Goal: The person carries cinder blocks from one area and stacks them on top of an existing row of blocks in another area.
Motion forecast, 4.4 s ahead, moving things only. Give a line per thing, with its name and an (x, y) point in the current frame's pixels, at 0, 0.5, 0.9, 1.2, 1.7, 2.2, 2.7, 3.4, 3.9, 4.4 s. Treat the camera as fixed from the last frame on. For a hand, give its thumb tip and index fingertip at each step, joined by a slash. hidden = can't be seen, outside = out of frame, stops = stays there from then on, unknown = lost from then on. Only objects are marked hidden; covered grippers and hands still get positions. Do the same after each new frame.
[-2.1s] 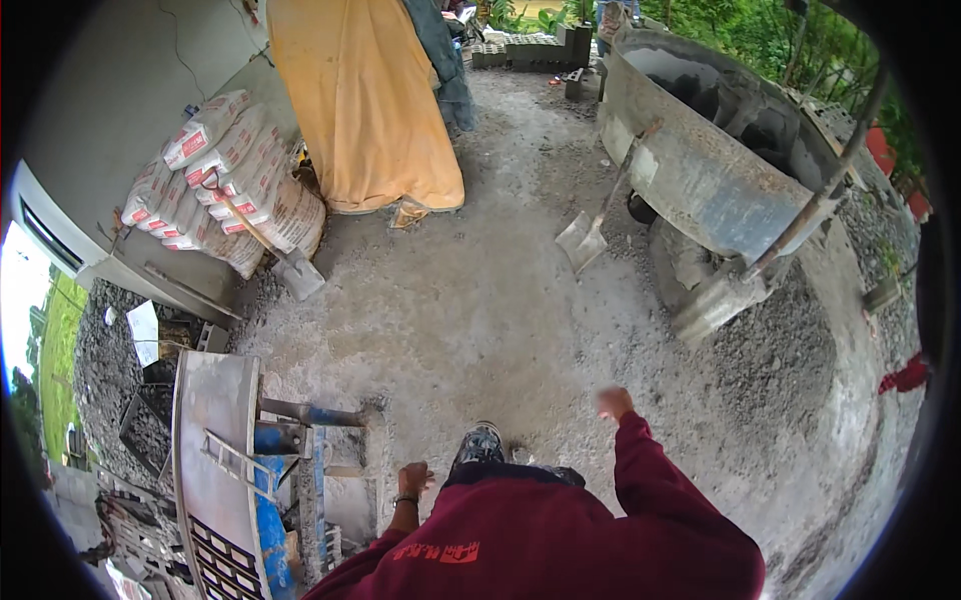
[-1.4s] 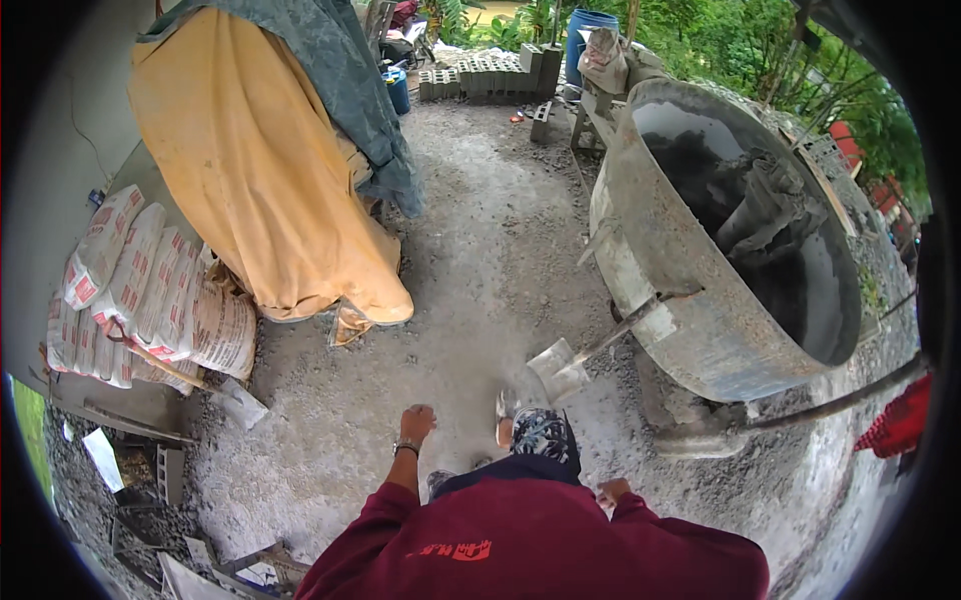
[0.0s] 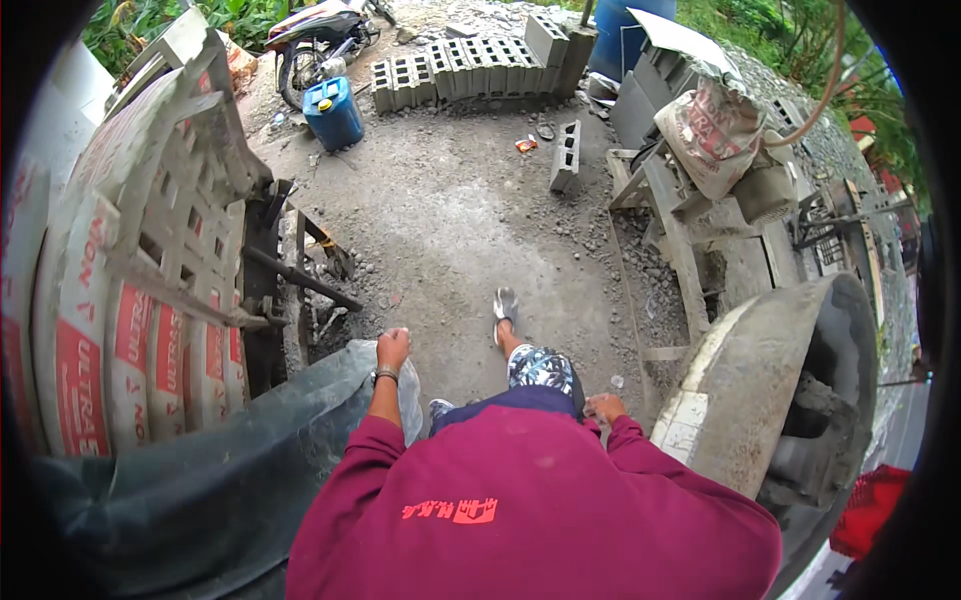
left hand: (402, 333)/(406, 338) (412, 293)/(404, 297) (413, 181)/(417, 186) (413, 82)/(412, 88) (445, 61)/(438, 68) (450, 68)/(434, 78) (453, 75)/(434, 78) (446, 75)/(436, 76) (434, 79)/(428, 83) (431, 63)/(424, 68)
right hand: (585, 397)/(586, 402) (559, 194)/(563, 189) (531, 103)/(535, 108) (552, 71)/(556, 75) (554, 30)/(563, 28) (550, 35)/(555, 30) (549, 43)/(560, 37) stops

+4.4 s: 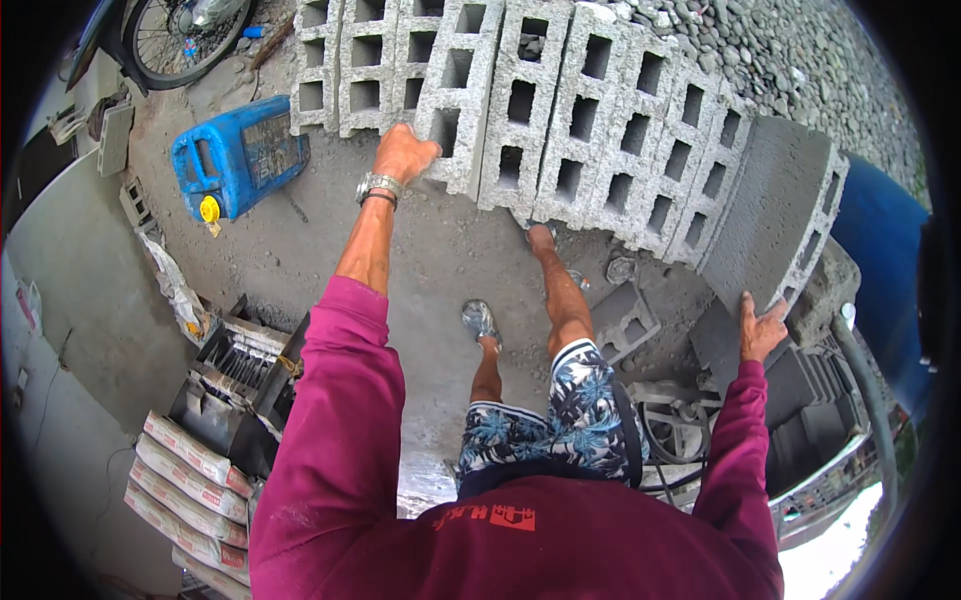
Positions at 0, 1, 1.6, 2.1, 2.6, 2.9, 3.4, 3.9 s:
gray hollow cinder block: (458, 87) (456, 131) (454, 129) (455, 130) (451, 106) (424, 167) (394, 380) (446, 457)
gray hollow cinder block: (778, 214) (778, 213) (779, 211) (778, 213) (775, 217) (774, 215) (779, 199) (766, 260)
left hand: (433, 152)/(413, 147) (441, 189)/(418, 162) (478, 212)/(448, 166) (478, 210)/(452, 171) (463, 203)/(436, 162) (430, 276)/(393, 212) (415, 441)/(391, 407) (491, 478)/(470, 463)
right hand: (750, 296)/(781, 297) (753, 293)/(786, 297) (752, 292)/(783, 300) (751, 293)/(780, 299) (748, 302)/(781, 296) (743, 302)/(775, 293) (749, 279)/(777, 277) (803, 325)/(800, 294)

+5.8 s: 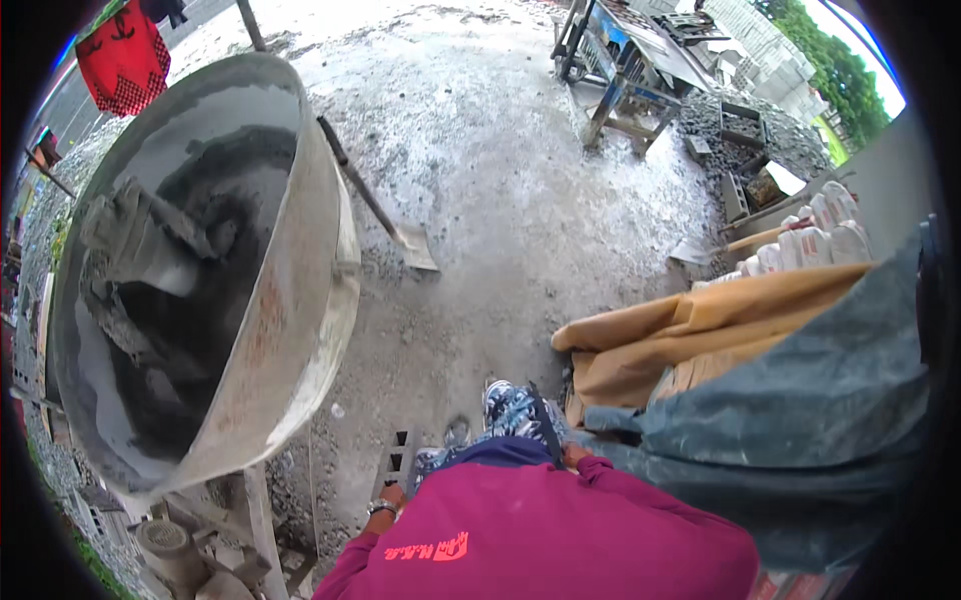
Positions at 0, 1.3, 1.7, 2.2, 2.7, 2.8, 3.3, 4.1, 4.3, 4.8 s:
gray hollow cinder block: (396, 465) (443, 118) (446, 68) (462, 36) (482, 5) outside outside outside (596, 5) (632, 16)
gray hollow cinder block: (541, 417) (550, 126) (540, 91) (543, 35) (544, 32) (541, 24) (558, 11) (585, 23) (610, 25) (649, 34)
left hand: (408, 481)/(402, 482) (447, 128)/(436, 132) (447, 72)/(438, 78) (464, 38)/(459, 42) (476, 3)/(471, 5) outside outside outside outside (626, 11)/(623, 11)
right hand: (560, 455)/(561, 443) (553, 135)/(558, 140) (542, 96)/(545, 100) (537, 36)/(545, 40) (534, 29)/(536, 35) (535, 20)/(537, 27) (549, 7)/(552, 12) (578, 16)/(578, 22) (601, 17)/(604, 22) (642, 25)/(643, 33)

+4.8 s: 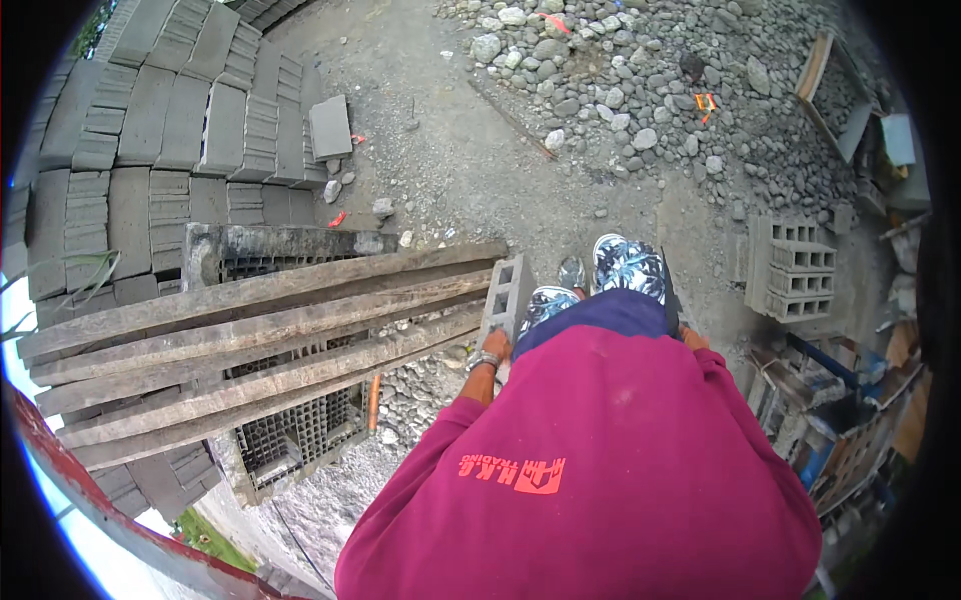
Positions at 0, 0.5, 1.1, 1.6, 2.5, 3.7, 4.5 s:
gray hollow cinder block: (506, 300) (434, 179) (365, 72) (319, 23) (269, 34) (201, 94) (172, 103)
gray hollow cinder block: (670, 295) (542, 58) outside outside outside (163, 84) (160, 120)
left hand: (509, 337)/(502, 340) (451, 200)/(448, 206) (383, 71)/(380, 80) (332, 21)/(330, 29) (276, 19)/(279, 26) (203, 75)/(205, 80) (167, 90)/(169, 99)
right hand: (664, 335)/(672, 321) (601, 159)/(609, 146) outside outside outside (188, 70)/(189, 76) (182, 112)/(185, 113)

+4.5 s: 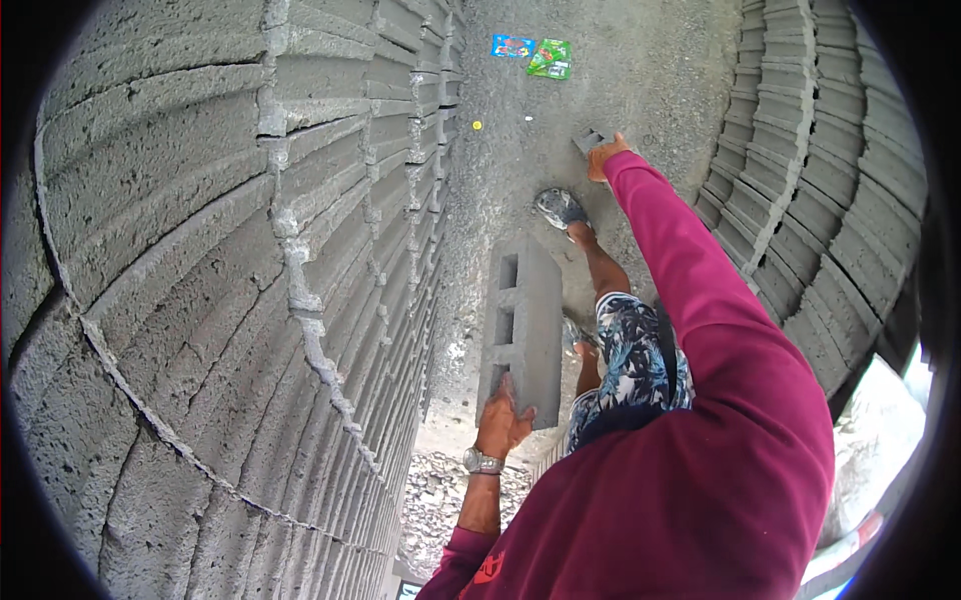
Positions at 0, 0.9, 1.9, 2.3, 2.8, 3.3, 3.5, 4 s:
gray hollow cinder block: (521, 330) (494, 422) outside outside outside outside outside outside
gray hollow cinder block: (593, 150) (567, 493) hidden hidden hidden hidden hidden hidden
left hand: (529, 410)/(503, 377) (526, 537)/(496, 519) outside outside outside outside outside outside
right hand: (596, 171)/(599, 161) (531, 359)/(499, 358) outside outside outside outside outside outside

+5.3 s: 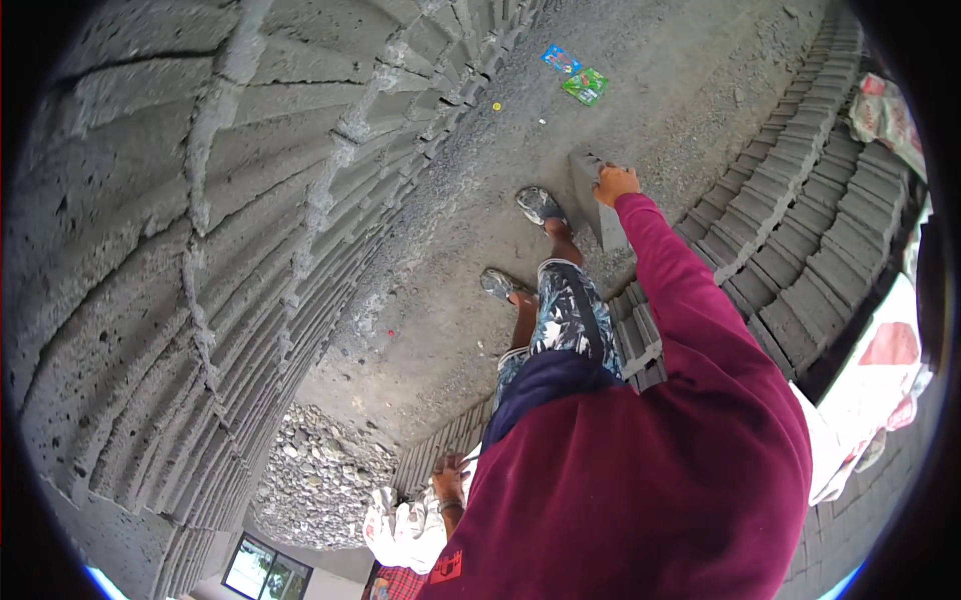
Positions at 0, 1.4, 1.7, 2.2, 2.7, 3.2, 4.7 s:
gray hollow cinder block: (599, 198) (695, 539) outside outside outside hidden (110, 564)
left hand: (448, 453)/(453, 451) (634, 453)/(723, 426) outside/(644, 593) outside (200, 563)/(183, 582) outside (162, 570)/(153, 574)
right hand: (594, 186)/(602, 172) outside unknown

